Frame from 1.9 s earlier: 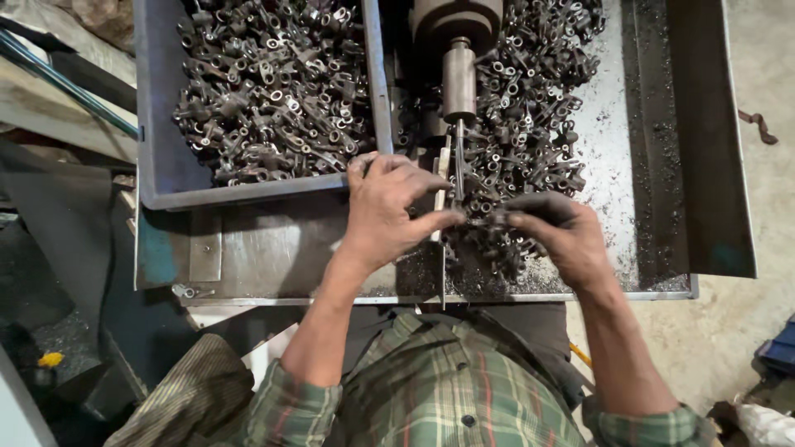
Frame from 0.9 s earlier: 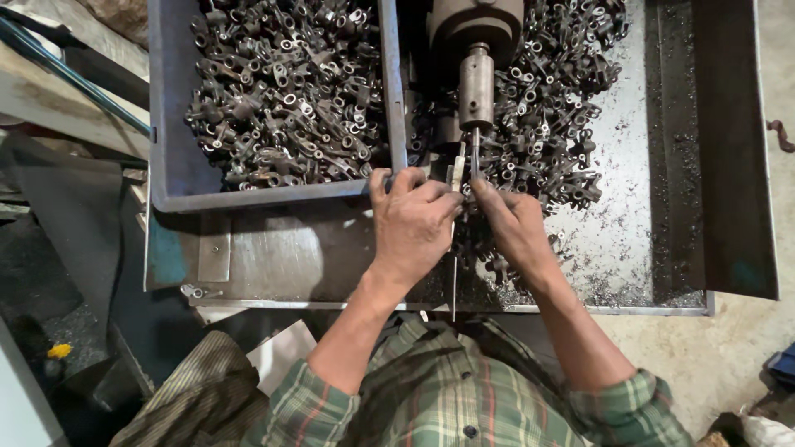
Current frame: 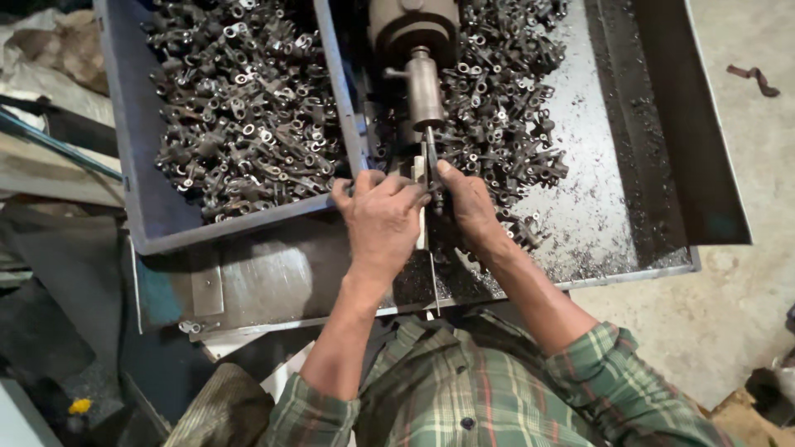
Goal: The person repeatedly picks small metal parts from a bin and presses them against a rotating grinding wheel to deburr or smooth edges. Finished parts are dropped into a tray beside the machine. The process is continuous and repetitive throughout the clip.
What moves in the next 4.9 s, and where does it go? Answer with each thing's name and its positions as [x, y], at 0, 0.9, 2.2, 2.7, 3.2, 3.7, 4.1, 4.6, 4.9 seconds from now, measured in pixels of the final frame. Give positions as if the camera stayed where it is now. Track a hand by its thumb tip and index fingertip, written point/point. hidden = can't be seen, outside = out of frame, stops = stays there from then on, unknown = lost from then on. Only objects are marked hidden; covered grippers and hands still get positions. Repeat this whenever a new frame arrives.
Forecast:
small metal rocker arm: hidden [531, 210] [443, 204] [438, 192] [437, 192] [396, 214] hidden hidden hidden
small metal rocker arm: hidden hidden hidden hidden hidden hidden [544, 234] [449, 207] [438, 194]
left hand: [421, 196]/[422, 193] [363, 177]/[360, 157] [427, 212]/[420, 188] [427, 202]/[425, 190] [425, 200]/[421, 189] [402, 216]/[399, 203] [395, 192]/[384, 171] [434, 221]/[428, 205] [429, 209]/[426, 202]
right hand: [438, 155]/[416, 183] [539, 232]/[521, 213] [456, 195]/[452, 180] [444, 176]/[444, 174] [445, 174]/[446, 168] [507, 236]/[500, 217] [555, 244]/[551, 226] [469, 190]/[459, 200] [454, 177]/[459, 213]

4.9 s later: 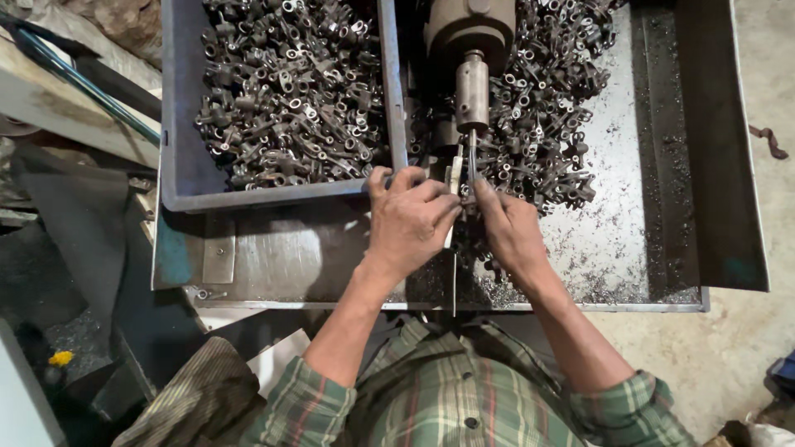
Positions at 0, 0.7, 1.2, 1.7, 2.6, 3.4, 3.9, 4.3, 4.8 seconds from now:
small metal rocker arm: [468, 199] [469, 193] [465, 203] [306, 132] hidden hidden hidden hidden hidden
small metal rocker arm: hidden hidden hidden [574, 263] [470, 210] [462, 198] [468, 190] [460, 207] hidden
left hand: [458, 212]/[456, 205] [457, 204]/[457, 197] [458, 210]/[454, 196] [291, 167]/[361, 164] [461, 226]/[452, 212] [453, 200]/[451, 190] [455, 199]/[454, 185] [453, 213]/[452, 202] [414, 176]/[419, 172]
right hand: [486, 185]/[483, 221] [485, 156]/[462, 194] [486, 157]/[450, 179] [546, 259]/[555, 268] [482, 198]/[477, 209] [467, 163]/[471, 210] [477, 149]/[446, 174] [465, 174]/[468, 223] [515, 255]/[533, 260]

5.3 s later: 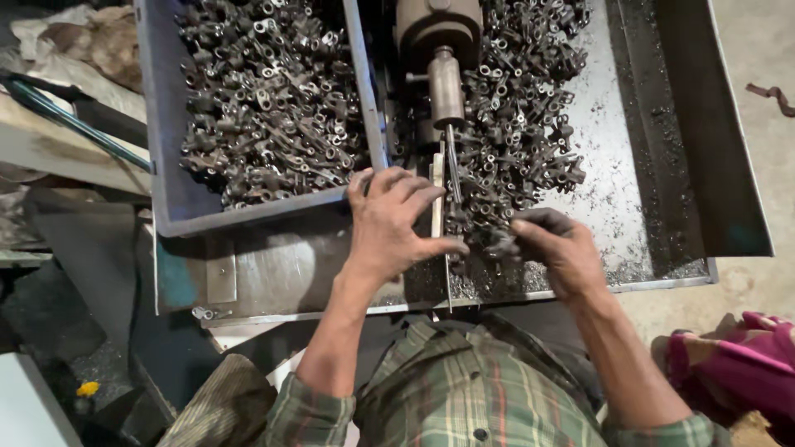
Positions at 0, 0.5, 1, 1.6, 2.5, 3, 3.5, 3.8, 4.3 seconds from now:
small metal rocker arm: [501, 242] [457, 216] [452, 201] [448, 198] [460, 227] hidden hidden hidden hidden
small metal rocker arm: hidden hidden hidden hidden hidden [534, 162] [460, 211] [454, 196] [451, 185]
left hand: [462, 252]/[436, 192] [450, 228]/[441, 192] [444, 210]/[438, 195] [431, 206]/[423, 190] [444, 227]/[440, 219] [433, 198]/[421, 180] [450, 224]/[444, 209] [440, 202]/[439, 192] [435, 190]/[441, 181]
right hand: [521, 225]/[516, 219] [475, 201]/[476, 201] [468, 189]/[469, 191] [453, 134]/[422, 171] [468, 178]/[448, 217] [515, 158]/[521, 138] [478, 211]/[473, 193] [467, 196]/[475, 181] [458, 142]/[430, 175]

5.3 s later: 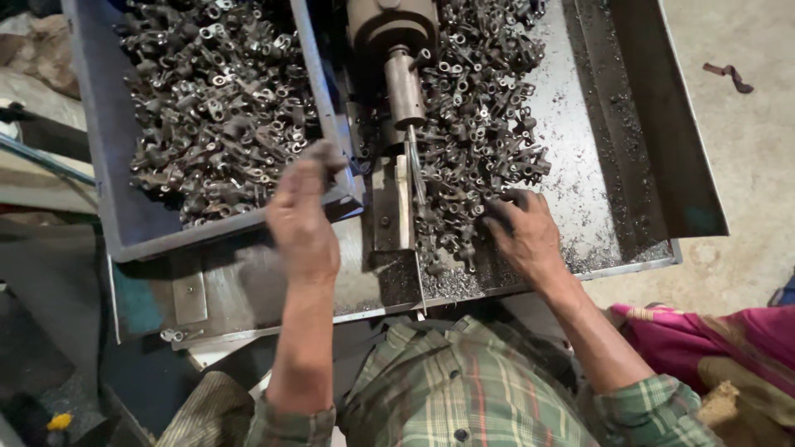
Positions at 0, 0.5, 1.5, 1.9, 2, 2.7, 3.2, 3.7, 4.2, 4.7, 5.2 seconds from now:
small metal rocker arm: [496, 209] [440, 222] [424, 206] [422, 202] [421, 196] [422, 190] [425, 226] hidden hidden hidden hidden
small metal rocker arm: hidden hidden hidden hidden hidden hidden hidden [483, 233] [487, 231] [430, 212] [427, 205]
left hand: [313, 167]/[322, 151] [429, 233]/[402, 188] [412, 214]/[402, 173] [412, 210]/[398, 160] [413, 206]/[399, 162] [408, 202]/[408, 187] [407, 236]/[403, 228] [397, 199]/[388, 183] [422, 219]/[402, 193] [421, 227]/[405, 193] [418, 221]/[413, 192]
right hand: [486, 218]/[493, 199] [462, 227]/[450, 210] [441, 203]/[439, 187] [437, 182]/[433, 191] [432, 166]/[432, 196] [431, 157]/[411, 190] [451, 201]/[434, 235] [476, 241]/[479, 223] [482, 237]/[481, 229] [449, 210]/[450, 196] [437, 216]/[439, 187]

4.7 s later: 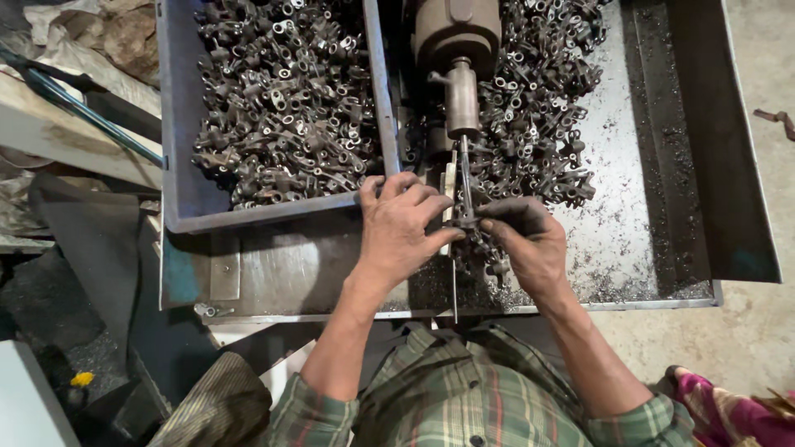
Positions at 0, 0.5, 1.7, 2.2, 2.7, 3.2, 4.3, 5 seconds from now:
small metal rocker arm: [470, 223] [469, 216] [467, 209] [464, 203] [466, 210] [333, 137] hidden hidden
small metal rocker arm: hidden hidden hidden hidden hidden [559, 189] [469, 214] [465, 194]
left hand: [458, 237]/[447, 202] [458, 231]/[457, 202] [447, 210]/[448, 185] [441, 209]/[448, 195] [452, 216]/[451, 197] [380, 181]/[389, 164] [458, 225]/[457, 212] [446, 205]/[451, 194]
right hand: [488, 224]/[491, 210] [477, 229]/[483, 200] [492, 221]/[485, 197] [483, 215]/[478, 189] [480, 212]/[477, 188] [532, 184]/[560, 180] [486, 218]/[481, 201] [487, 200]/[479, 178]

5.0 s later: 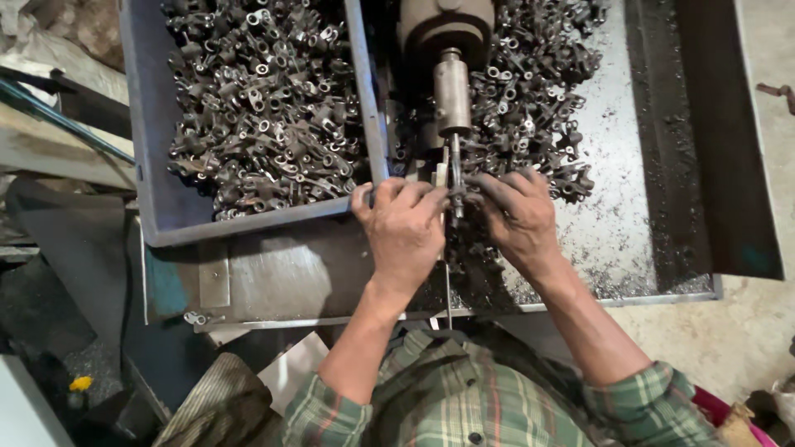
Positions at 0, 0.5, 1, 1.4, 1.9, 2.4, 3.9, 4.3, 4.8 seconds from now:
small metal rocker arm: [458, 194] [457, 197] [337, 159] hidden hidden hidden hidden hidden hidden
small metal rocker arm: hidden hidden [586, 189] [581, 199] [458, 223] [459, 208] hidden hidden hidden
small metal rocker arm: hidden hidden hidden hidden hidden hidden [591, 187] [469, 224] [455, 204]
left hand: [438, 206]/[444, 194] [438, 203]/[441, 194] [321, 166]/[336, 156] [453, 226]/[435, 188] [448, 237]/[442, 212] [447, 217]/[441, 184] [427, 209]/[412, 181] [457, 239]/[446, 213] [445, 213]/[446, 203]
right hand: [481, 198]/[472, 177] [466, 197]/[467, 177] [574, 189]/[580, 170] [573, 203]/[579, 196] [482, 225]/[477, 216] [477, 208]/[474, 191] [589, 182]/[605, 174] [497, 203]/[479, 218] [471, 189]/[470, 215]

